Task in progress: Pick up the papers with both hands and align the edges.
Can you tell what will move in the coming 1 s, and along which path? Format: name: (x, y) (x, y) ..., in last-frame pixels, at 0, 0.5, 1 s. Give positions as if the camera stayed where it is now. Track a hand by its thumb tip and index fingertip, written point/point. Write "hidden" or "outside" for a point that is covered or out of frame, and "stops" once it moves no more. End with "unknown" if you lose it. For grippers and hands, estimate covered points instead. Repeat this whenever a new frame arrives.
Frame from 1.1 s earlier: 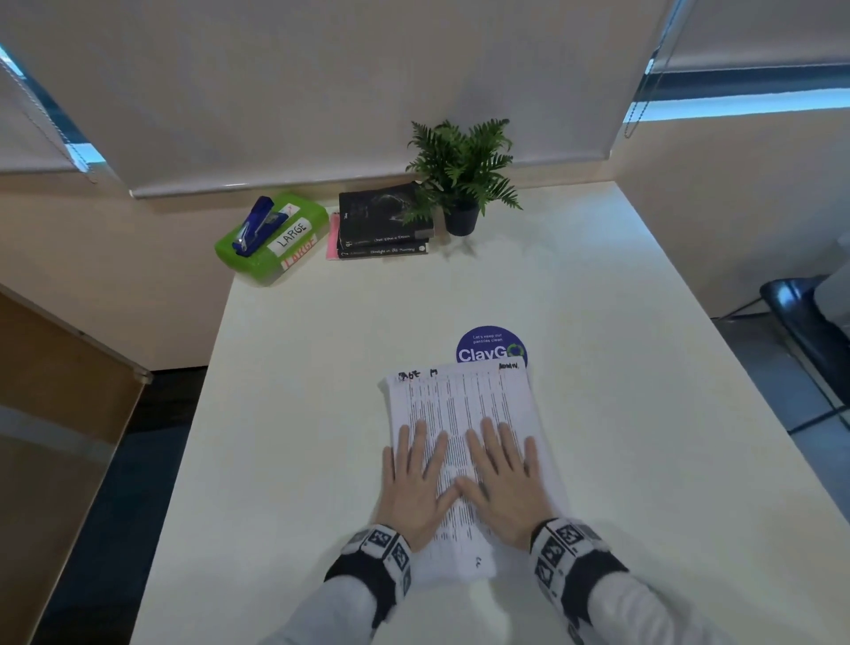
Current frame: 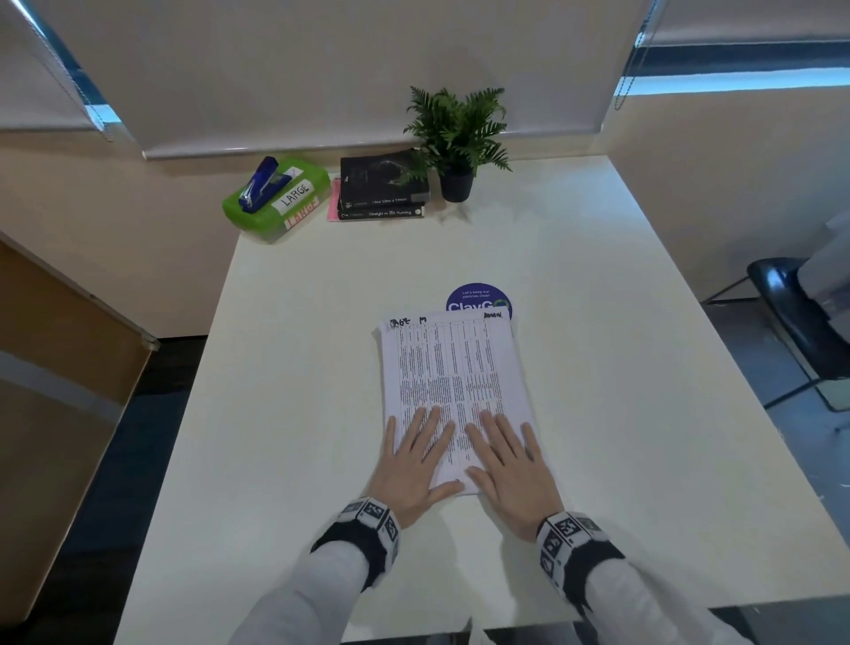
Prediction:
left hand: (458, 480)/(444, 433) (421, 496)/(421, 445) (423, 509)/(420, 461)
right hand: (474, 464)/(477, 432) (502, 471)/(497, 437) (499, 471)/(496, 433)

